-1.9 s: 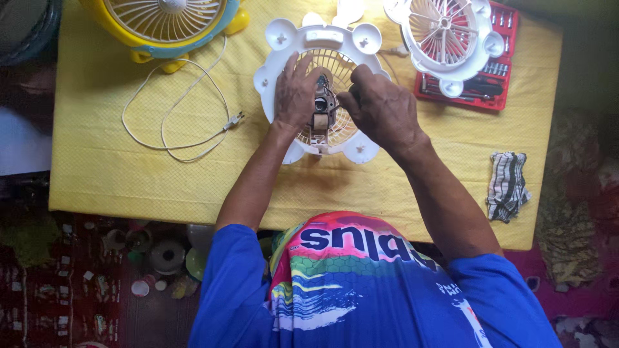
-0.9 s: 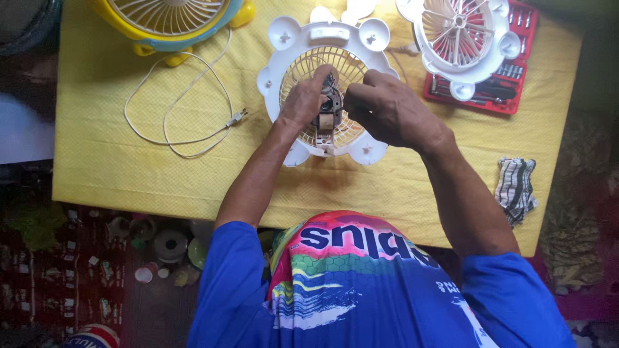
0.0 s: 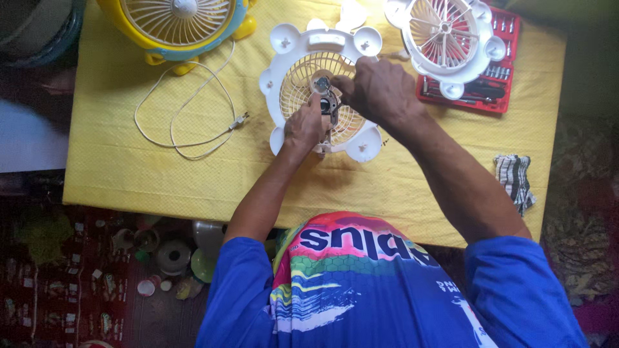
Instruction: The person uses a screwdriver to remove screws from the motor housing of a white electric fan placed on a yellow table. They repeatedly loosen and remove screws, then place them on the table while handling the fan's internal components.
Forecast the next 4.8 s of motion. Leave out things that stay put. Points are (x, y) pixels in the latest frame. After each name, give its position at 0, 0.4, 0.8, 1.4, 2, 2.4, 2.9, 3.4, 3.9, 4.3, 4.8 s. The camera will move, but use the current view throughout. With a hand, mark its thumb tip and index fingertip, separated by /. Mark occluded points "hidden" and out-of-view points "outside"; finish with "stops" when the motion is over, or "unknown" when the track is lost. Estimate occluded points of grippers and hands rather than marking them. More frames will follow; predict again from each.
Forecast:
green-handled screwdriver: (346, 93) (342, 102) (357, 84) (362, 92) (362, 89) (350, 85) (350, 100) (351, 93) (347, 99) (348, 98) (354, 84)
right hand: (338, 85)/(368, 92) (341, 108)/(352, 101) (343, 96)/(352, 70) (341, 90)/(355, 104) (343, 70)/(345, 75) (333, 89)/(349, 72) (336, 109)/(327, 88) (344, 87)/(369, 88) (349, 97)/(361, 104) (349, 98)/(362, 100) (334, 92)/(356, 69)

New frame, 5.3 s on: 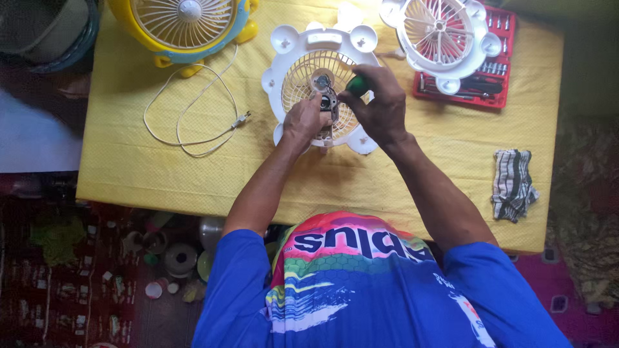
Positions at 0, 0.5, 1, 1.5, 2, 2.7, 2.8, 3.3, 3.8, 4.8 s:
right hand: (339, 96)/(355, 71) (328, 93)/(338, 65) (336, 91)/(347, 65) (345, 91)/(344, 67) (343, 99)/(341, 82) (344, 91)/(342, 68) (340, 96)/(348, 70) (340, 96)/(336, 74) (347, 103)/(345, 82) (346, 96)/(344, 80)

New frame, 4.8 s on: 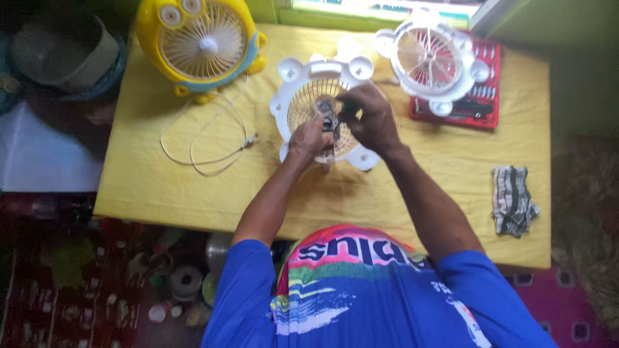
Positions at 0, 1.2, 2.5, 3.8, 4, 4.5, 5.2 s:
green-handled screwdriver: (346, 112) (354, 107) (351, 106) (351, 102) stops
left hand: (332, 138)/(323, 124) (331, 138)/(327, 124) (329, 129)/(338, 123) (325, 125)/(337, 118) (328, 124)/(338, 120) stops
right hand: (342, 114)/(340, 99) (348, 111)/(345, 92) (350, 108)/(347, 88) (343, 111)/(347, 83) (345, 108)/(349, 86) (344, 106)/(347, 81) (351, 109)/(352, 87)

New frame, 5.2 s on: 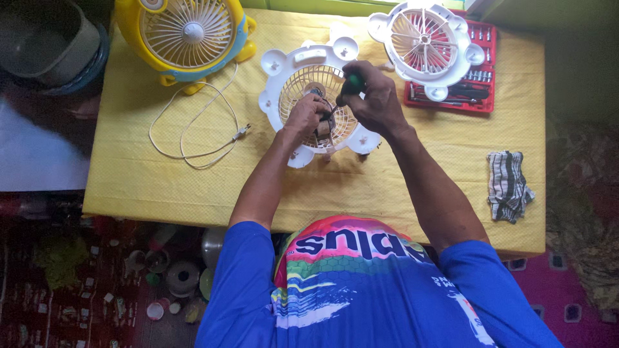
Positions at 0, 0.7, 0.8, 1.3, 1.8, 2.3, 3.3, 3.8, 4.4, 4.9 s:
green-handled screwdriver: (349, 89) (348, 84) (349, 84) (349, 86) (349, 86) (344, 88) (348, 90) (360, 82) (376, 87) (396, 101)
right hand: (344, 95)/(344, 72) (341, 95)/(343, 67) (345, 92)/(344, 67) (346, 87)/(344, 68) (347, 90)/(344, 67) (339, 102)/(341, 72) (348, 92)/(342, 65) (361, 83)/(370, 55) (376, 90)/(386, 62) (400, 102)/(414, 75)

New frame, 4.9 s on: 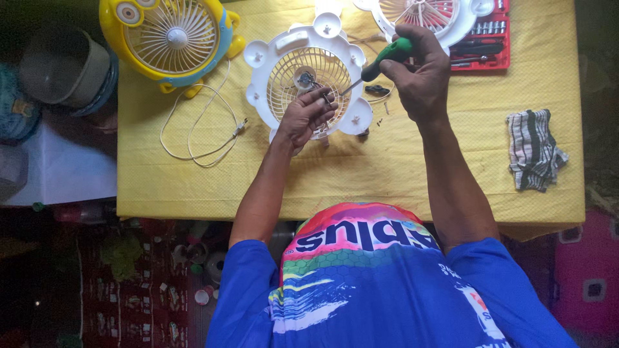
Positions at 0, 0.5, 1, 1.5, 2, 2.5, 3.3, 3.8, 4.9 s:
green-handled screwdriver: (380, 64) (415, 75) (424, 95) (416, 92) (413, 71) (334, 60) (321, 62) (317, 65) (308, 75)
white fan housing with motor: (308, 88) (309, 83) (309, 83) (309, 83) (309, 83) (309, 83) (320, 82) (321, 82) (316, 83)
long metal screw: hidden (382, 118) (390, 128) (399, 137) stops
left hand: (322, 99)/(327, 90) (367, 129)/(365, 116) (377, 138)/(371, 133) (370, 144)/(368, 135) (362, 131)/(361, 127) (290, 82)/(295, 78) (294, 73)/(315, 77) (297, 70)/(317, 74) (297, 95)/(276, 80)
right hand: (384, 64)/(396, 31) (417, 71)/(430, 41) (425, 83)/(434, 62) (414, 81)/(424, 60) (424, 56)/(432, 30) (334, 61)/(340, 32) (316, 69)/(316, 41) (313, 76)/(312, 43) (303, 86)/(300, 62)

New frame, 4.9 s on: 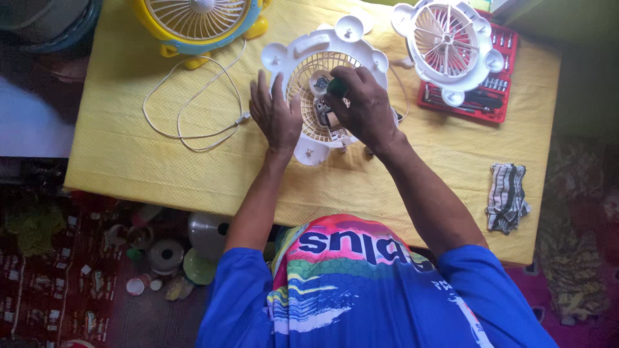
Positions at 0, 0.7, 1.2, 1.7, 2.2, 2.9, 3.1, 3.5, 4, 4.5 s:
green-handled screwdriver: (337, 89) (344, 81) (338, 89) (348, 70) (343, 80) (346, 86) (342, 86) (341, 80) (339, 87) (341, 85)
white fan housing with motor: (327, 95) (339, 94) (340, 93) (339, 89) (343, 91) stops
left hand: (298, 100)/(280, 78) (295, 94)/(298, 65) (297, 93)/(300, 63) (297, 91)/(299, 62) (296, 93)/(301, 63) (301, 93)/(305, 62) stops
right hand: (326, 98)/(333, 74) (329, 88)/(349, 70) (330, 102)/(336, 91) (333, 70)/(341, 66) (323, 95)/(334, 85) (340, 97)/(349, 83) (338, 96)/(340, 83) (332, 87)/(352, 77) (347, 106)/(340, 105) (329, 90)/(360, 69)

